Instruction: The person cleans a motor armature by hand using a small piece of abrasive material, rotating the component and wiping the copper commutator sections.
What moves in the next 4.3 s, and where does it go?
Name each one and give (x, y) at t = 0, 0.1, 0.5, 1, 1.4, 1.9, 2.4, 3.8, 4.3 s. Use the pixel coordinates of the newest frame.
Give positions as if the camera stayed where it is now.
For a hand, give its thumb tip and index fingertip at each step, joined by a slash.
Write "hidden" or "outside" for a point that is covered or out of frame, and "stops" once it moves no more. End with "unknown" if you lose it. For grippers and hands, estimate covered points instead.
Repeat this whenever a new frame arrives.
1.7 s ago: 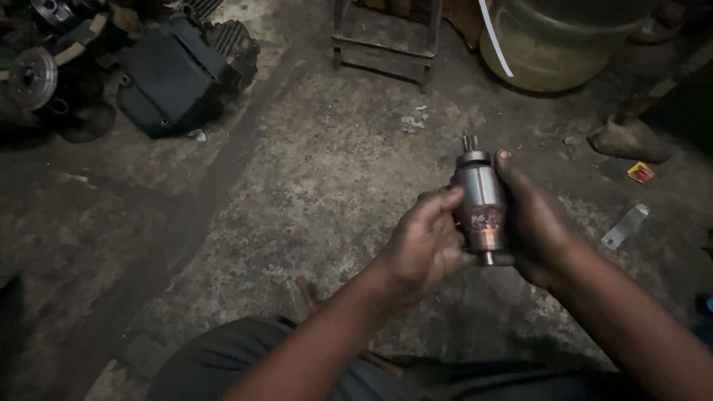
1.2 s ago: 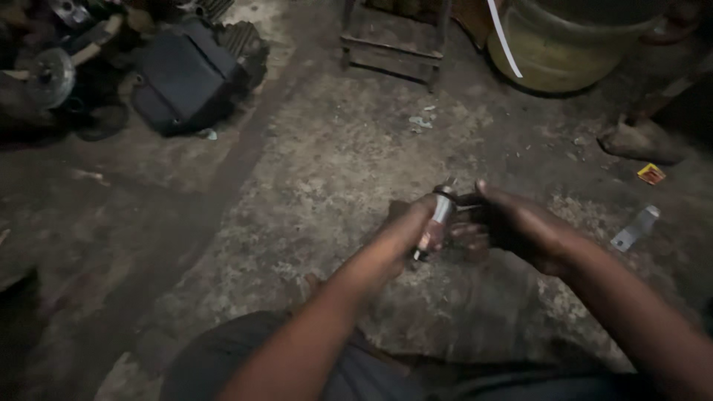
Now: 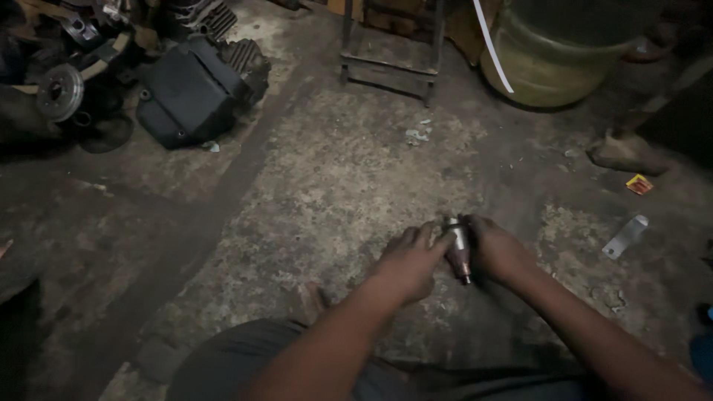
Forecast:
steel and copper motor armature: (459, 247) (450, 246) (431, 281) (431, 256) (420, 257) (416, 238) stops
small folded piece of sandpaper: hidden hidden (441, 244) (458, 229) (453, 255) (439, 230) (434, 235) (437, 224) (431, 224)
left hand: (421, 275)/(452, 231) (407, 276)/(441, 224) (400, 280)/(424, 240) (409, 274)/(406, 256) (400, 256)/(398, 221) (423, 254)/(415, 221) (424, 250)/(413, 219) (429, 254)/(419, 219) (423, 257)/(418, 220)
right hand: (459, 255)/(467, 219) (451, 244)/(454, 217) (444, 245)/(445, 231) (472, 238)/(461, 226) (444, 245)/(441, 224) (455, 257)/(444, 224) (448, 273)/(443, 232) (448, 264)/(443, 221) (453, 256)/(437, 212)

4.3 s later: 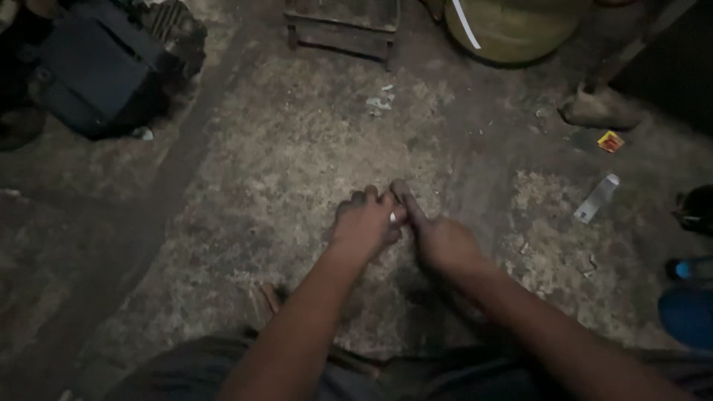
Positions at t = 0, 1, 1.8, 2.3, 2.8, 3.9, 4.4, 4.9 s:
steel and copper motor armature: (387, 217) (381, 221) (387, 231) (387, 227) (390, 223) (390, 228) (387, 228) (394, 231)
small folded piece of sandpaper: (402, 200) (402, 208) (416, 221) (437, 235) (437, 235) (431, 240) (422, 222) (418, 222)
black cylindrical can: (697, 209) (697, 209) (697, 209) (689, 211) (683, 213) (614, 243) stops
left hand: (396, 237)/(387, 198) (388, 238)/(384, 205) (394, 241)/(385, 218) (405, 238)/(395, 203) (398, 242)/(398, 205) (399, 243)/(396, 213) (411, 234)/(392, 192) (408, 244)/(397, 221)
right hand: (427, 233)/(407, 188) (430, 243)/(400, 196) (425, 237)/(426, 200) unknown

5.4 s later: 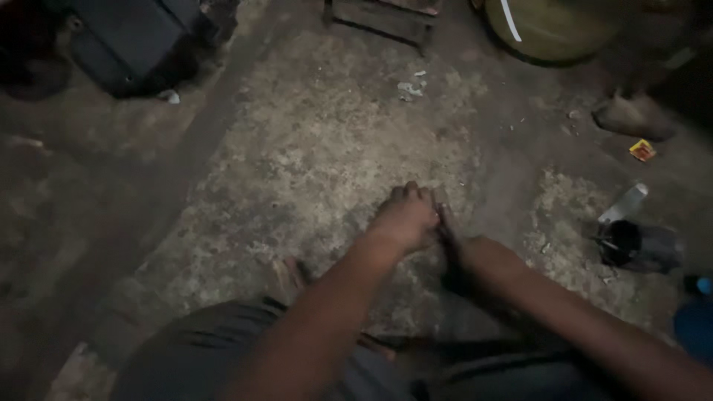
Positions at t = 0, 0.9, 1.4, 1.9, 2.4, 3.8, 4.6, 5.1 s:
steel and copper motor armature: (419, 217) (415, 211) (413, 213) (416, 217) (415, 222) (407, 210) (400, 216) (419, 191)
small folded piece of sandpaper: (442, 223) (439, 223) (438, 217) (440, 222) (438, 212) (444, 203) (436, 217) (503, 185)
left hand: (425, 235)/(420, 196) (420, 218)/(421, 192) (421, 237)/(421, 199) (425, 236)/(416, 201) (437, 231)/(430, 193) (425, 219)/(415, 191) (423, 221)/(428, 180) (446, 173)/(432, 165)
right hand: (451, 255)/(438, 196) (441, 273)/(450, 253) (451, 256)/(448, 235) (451, 257)/(432, 202) (453, 249)/(439, 213) (440, 213)/(437, 200) (444, 242)/(442, 219) (528, 208)/(497, 181)

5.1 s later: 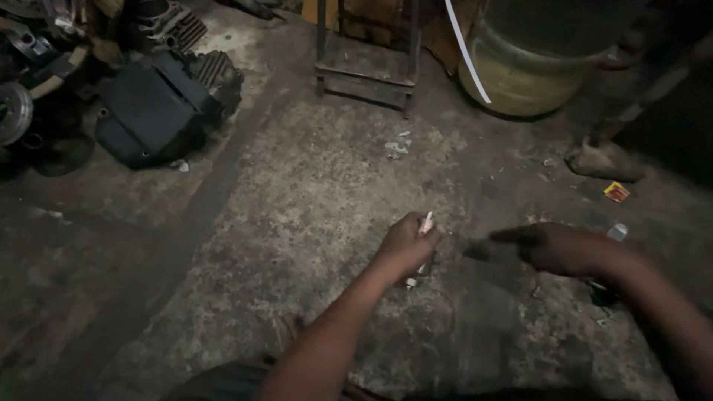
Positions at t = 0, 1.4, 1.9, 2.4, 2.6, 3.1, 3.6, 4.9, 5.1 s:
steel and copper motor armature: (420, 247) (422, 220) (452, 232) (423, 250) (420, 259) (415, 276) (414, 271) stops
small folded piece of sandpaper: (498, 238) (465, 193) (477, 238) (469, 217) (432, 248) (440, 275) (437, 266) (446, 257) (441, 259)
left hand: (443, 229)/(430, 222) (418, 169)/(424, 189) (452, 198)/(447, 199) (445, 255)/(412, 233) (434, 268)/(401, 235) (426, 274)/(409, 246) (426, 291)/(418, 242) (427, 272)/(419, 244) (415, 288)/(409, 243)
right hand: (525, 259)/(494, 234) (482, 223)/(477, 186) (460, 252)/(452, 213) (479, 235)/(461, 209) (439, 262)/(430, 235) (448, 307)/(445, 277) (453, 291)/(435, 268) (459, 246)/(455, 255) (450, 253)/(448, 263)

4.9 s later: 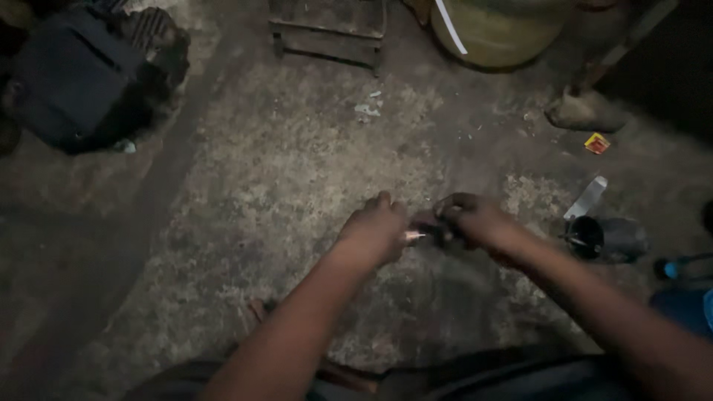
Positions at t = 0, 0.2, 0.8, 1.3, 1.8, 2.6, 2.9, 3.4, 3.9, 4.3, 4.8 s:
steel and copper motor armature: (394, 236) (392, 235) (390, 242) (385, 247) (388, 250) (393, 242) (392, 238) (390, 244) (395, 243) (380, 238) (382, 236)
small folded piece of sandpaper: (427, 221) (421, 223) (420, 237) (421, 242) (421, 245) (459, 211) (429, 224) (448, 216) (430, 206) (416, 237) (421, 237)
left hand: (406, 238)/(397, 208) (395, 255)/(386, 207) (406, 243)/(398, 213) (415, 250)/(399, 217) (408, 250)/(399, 215) (397, 261)/(394, 223) (399, 254)/(388, 214) (394, 271)/(392, 223) (411, 248)/(398, 219) (401, 232)/(394, 222) (407, 225)/(394, 212)
right hand: (439, 208)/(436, 218) (430, 216)/(429, 227) (426, 249)/(415, 227) (424, 266)/(421, 241) (416, 275)/(422, 230) (493, 226)/(459, 203) (449, 252)/(428, 221) (473, 232)/(450, 207) (448, 215)/(439, 195) (426, 270)/(417, 226) (437, 269)/(423, 234)

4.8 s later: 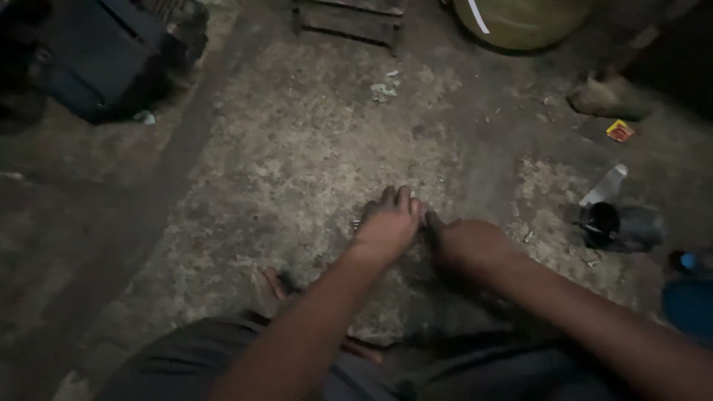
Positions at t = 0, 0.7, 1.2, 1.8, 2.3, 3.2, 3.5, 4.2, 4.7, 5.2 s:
steel and copper motor armature: (393, 222) (401, 217) (405, 213) (405, 217) (402, 217) (404, 218) (401, 220) (398, 224) (396, 203) (394, 206)
small folded piece of sandpaper: (431, 223) (430, 213) (434, 208) (437, 215) (430, 220) (431, 215) (432, 220) (433, 220) (433, 213) (423, 196)
left hand: (418, 212)/(406, 199) (411, 216)/(410, 189) (418, 234)/(407, 199) (419, 231)/(411, 199) (414, 228)/(407, 203) (416, 231)/(407, 192) (408, 231)/(412, 196) (420, 230)/(414, 206) (418, 198)/(398, 175) (410, 210)/(395, 186)
right hand: (445, 254)/(433, 221) (442, 233)/(431, 202) (448, 232)/(439, 202) (446, 235)/(441, 210) (435, 260)/(433, 216) (442, 243)/(430, 210) (448, 257)/(436, 227) (439, 253)/(425, 226) (454, 220)/(464, 232) (443, 205)/(428, 182)

